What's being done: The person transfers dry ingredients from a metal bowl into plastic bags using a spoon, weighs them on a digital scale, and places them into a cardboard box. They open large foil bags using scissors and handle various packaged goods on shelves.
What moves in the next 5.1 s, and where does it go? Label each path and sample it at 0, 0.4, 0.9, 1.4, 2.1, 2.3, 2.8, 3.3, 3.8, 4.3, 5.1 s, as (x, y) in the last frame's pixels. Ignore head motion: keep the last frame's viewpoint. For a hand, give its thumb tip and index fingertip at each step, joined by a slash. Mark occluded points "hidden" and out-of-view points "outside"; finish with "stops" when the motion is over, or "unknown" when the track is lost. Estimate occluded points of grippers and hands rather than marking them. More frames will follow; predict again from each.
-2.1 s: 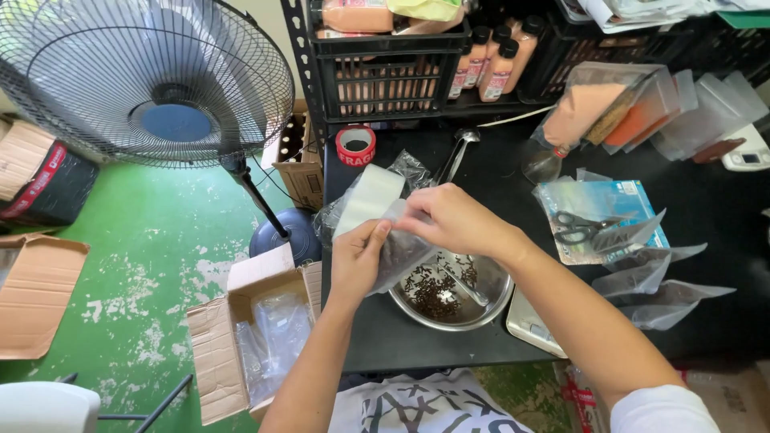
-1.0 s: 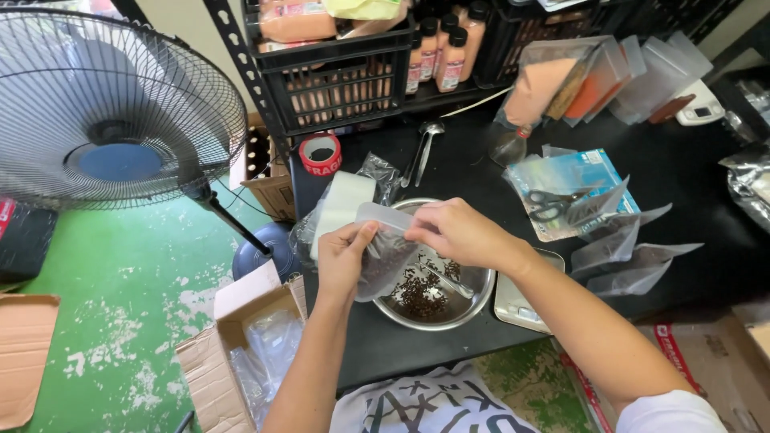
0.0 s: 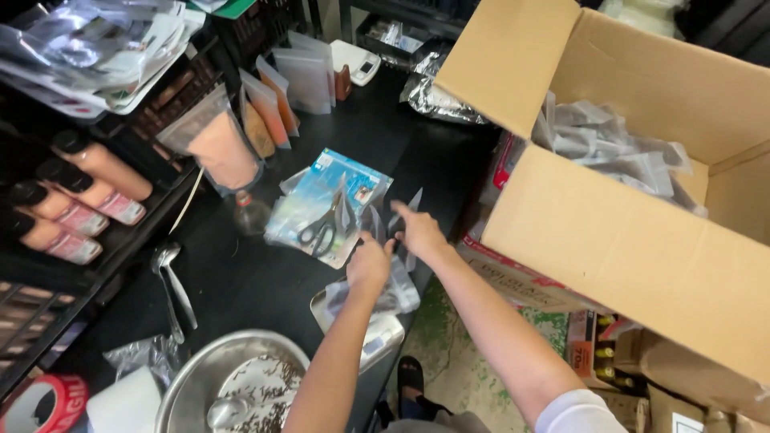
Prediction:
translucent zip pouch: hidden hidden hidden hidden hidden hidden hidden hidden (160, 398) (147, 421) (190, 348)
translucent pouch of dark spice: (391, 292) (429, 266) (651, 125) hidden hidden hidden hidden hidden hidden hidden hidden
translucent pouch of dark spice: (405, 226) (450, 183) (733, 101) hidden hidden hidden hidden hidden hidden hidden hidden
translucent pouch of dark spice: (375, 226) (408, 181) (721, 21) hidden hidden hidden hidden hidden hidden hidden hidden
translucent pouch of dark spice: (345, 210) (345, 210) (345, 210) (345, 210) (353, 218) (391, 164) hidden hidden hidden hidden hidden
left hand: (392, 240)/(366, 238) (423, 200)/(418, 210) (696, 53)/(684, 55) (458, 131)/(462, 128) (358, 203)/(358, 203) (374, 177)/(378, 156) (584, 178)/(575, 154) (309, 263)/(304, 250) outside/(177, 430) outside/(183, 432) (214, 380)/(216, 370)
right hand: (397, 238)/(391, 207) (451, 199)/(435, 191) (676, 128)/(689, 105) (462, 166)/(459, 157) (357, 213)/(352, 212) (384, 183)/(376, 175) (583, 186)/(610, 165) (341, 280)/(337, 247) (269, 423)/(254, 395) (243, 401)/(235, 383) (230, 363)/(230, 368)

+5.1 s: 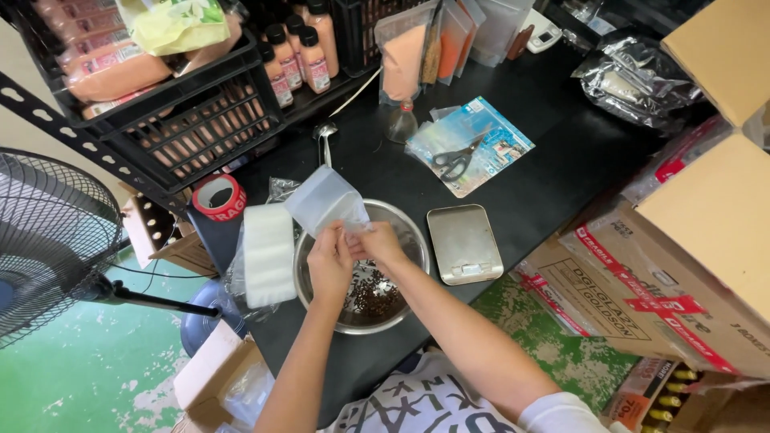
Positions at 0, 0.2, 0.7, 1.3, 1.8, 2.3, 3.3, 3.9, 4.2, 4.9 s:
steel mixing bowl: (363, 269) (363, 269) (363, 269) (363, 269) (363, 269) (363, 269) (363, 269) (360, 198) (357, 196) (356, 249)
metal spoon: (375, 265) (375, 265) (375, 265) (375, 265) (375, 265) (375, 265) (384, 257) (411, 174) (394, 195) (402, 234)
translucent zip pouch: (326, 203) (331, 220) (345, 226) (345, 218) (352, 221) (351, 218) (326, 270) (325, 231) (322, 231) (318, 275)
left hand: (339, 232)/(342, 226) (342, 232)/(341, 237) (335, 244)/(324, 233) (292, 226)/(308, 222) (315, 234)/(313, 229) (304, 224)/(312, 221) (338, 241)/(305, 252) (327, 203)/(304, 197) (314, 211)/(292, 195) (291, 251)/(288, 235)
right hand: (347, 230)/(344, 235) (361, 228)/(363, 219) (367, 232)/(364, 229) (373, 214)/(364, 194) (376, 217)/(369, 199) (374, 218)/(367, 201) (393, 269)/(395, 271) (429, 178)/(424, 180) (423, 198)/(415, 199) (442, 212)/(434, 219)

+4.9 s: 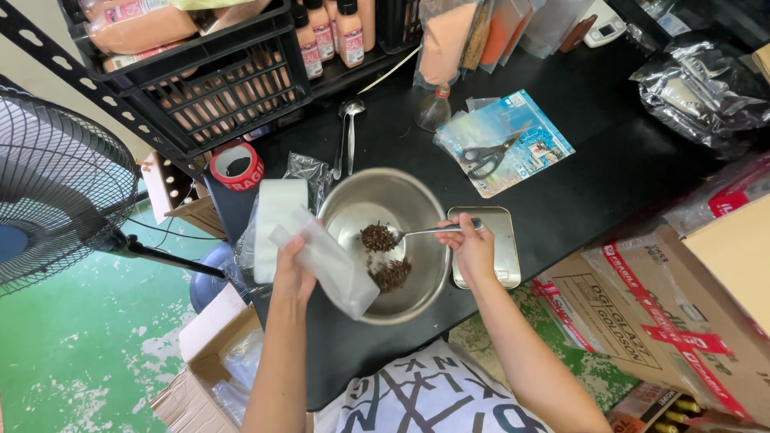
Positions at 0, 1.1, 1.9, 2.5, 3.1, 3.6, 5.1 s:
steel mixing bowl: (383, 245) (383, 245) (383, 245) (416, 267) (424, 262) (417, 256) (382, 254)
metal spoon: (419, 232) (406, 230) (412, 236) (454, 250) (475, 277) (459, 286) (443, 239)
translucent zip pouch: (327, 262) (367, 236) (339, 245) (390, 248) (425, 255) (415, 250) (333, 254)
left hand: (303, 235)/(302, 217) (386, 248)/(346, 220) (354, 241)/(329, 219) (407, 249)/(386, 219) (436, 263)/(427, 234) (439, 257)/(420, 227) (355, 253)/(321, 242)
right hand: (464, 214)/(455, 221) (439, 230)/(430, 235) (420, 248)/(424, 248) (457, 259)/(462, 264) (489, 270)/(489, 272) (486, 277)/(484, 280) (465, 231)/(462, 230)

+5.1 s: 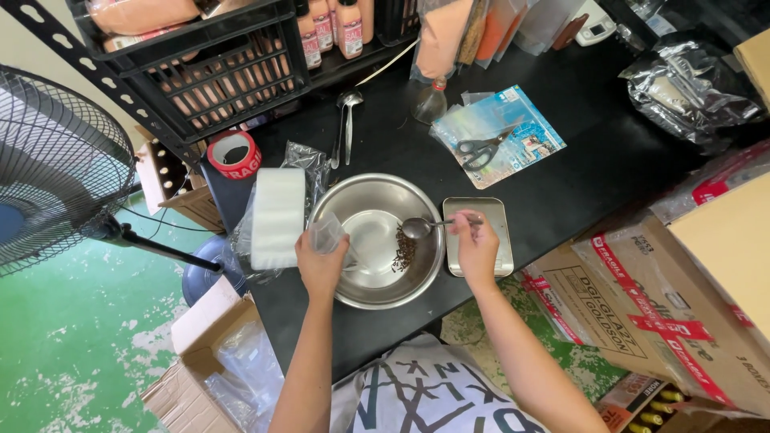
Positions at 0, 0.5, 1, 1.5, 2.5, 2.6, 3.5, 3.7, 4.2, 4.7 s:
steel mixing bowl: (377, 241) (375, 241) (390, 197) (397, 150) (348, 124) (346, 125) (351, 121) (349, 122) (345, 121) (342, 116)
metal spoon: (438, 224) (419, 233) (429, 209) (469, 178) (444, 179) (440, 180) (443, 193) (441, 195) (424, 208) (420, 205)
translucent zip pouch: (328, 239) (326, 242) (333, 232) (347, 244) (358, 211) (360, 212) (363, 206) (363, 206) (363, 204) (362, 200)
left hand: (350, 239)/(316, 229) (348, 241)/(314, 233) (341, 231)/(315, 201) (373, 248)/(335, 209) (386, 216)/(335, 191) (387, 215)/(338, 192) (390, 209)/(340, 183) (389, 210)/(341, 182) (390, 209)/(335, 175) (389, 204)/(335, 172)
right hand: (459, 215)/(456, 215) (447, 212)/(451, 217) (465, 190)/(459, 211) (478, 154)/(490, 172) (420, 153)/(439, 174) (417, 153)/(436, 179) (438, 158)/(444, 187) (442, 159)/(440, 192) (430, 169)/(426, 193) (429, 168)/(421, 192)

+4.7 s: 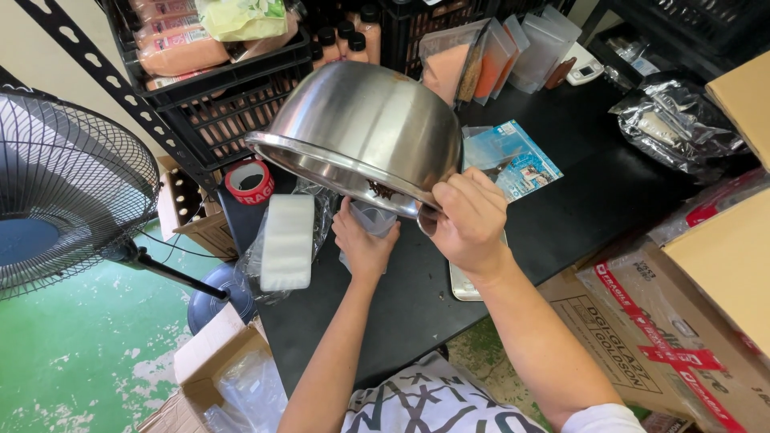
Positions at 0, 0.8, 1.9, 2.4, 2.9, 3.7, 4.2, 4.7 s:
steel mixing bowl: (360, 140) (354, 136) (351, 140) (351, 143) (350, 147) (351, 151) (348, 155) (355, 149)
metal spoon: (428, 218) (420, 216) (420, 222) (420, 226) (421, 231) (424, 239) stops
left hand: (398, 228)/(347, 197) (396, 226)/(346, 196) (396, 226)/(344, 196) (395, 227)/(344, 196) (395, 226)/(344, 195) (391, 224)/(338, 193) (389, 224)/(344, 192) (393, 218)/(360, 187)
right hand: (436, 185)/(430, 206) (422, 184)/(422, 203) (420, 187)/(423, 211) (425, 191)/(424, 216) (418, 195)/(429, 223) (407, 225)/(436, 230) (408, 209)/(433, 234) (423, 208)/(435, 235)

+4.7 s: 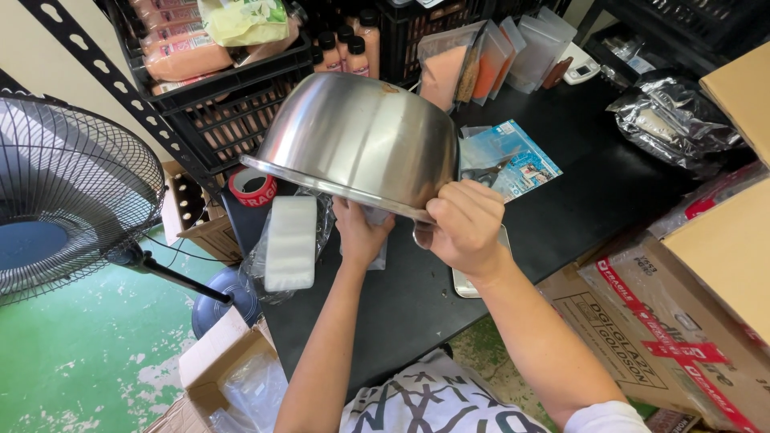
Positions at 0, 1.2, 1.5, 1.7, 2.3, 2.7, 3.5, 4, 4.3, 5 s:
steel mixing bowl: (356, 144) (411, 217) (397, 234) (396, 228) stops
metal spoon: (423, 232) (433, 248) (420, 260) (419, 255) (421, 206) hidden hidden hidden hidden hidden
translucent zip pouch: (375, 231) (337, 249) (337, 219) (332, 216) (375, 228) (382, 223) (388, 245) (433, 215) (469, 183) (497, 124)
left hand: (394, 217)/(361, 187) (355, 243)/(319, 213) (362, 216)/(305, 186) (358, 210)/(299, 184) (391, 209)/(339, 175) (370, 210)/(369, 206) (381, 209)/(385, 208) (430, 186)/(432, 184) (461, 152)/(464, 151) (478, 108)/(470, 103)
right hand: (423, 202)/(436, 228) (454, 222)/(463, 221) (439, 237)/(449, 235) (436, 236)/(458, 223) (381, 244)/(378, 211) (384, 197)/(387, 155) (388, 203)/(397, 210) (453, 194)/(458, 206) (498, 168)/(502, 183) (521, 106)/(523, 116)

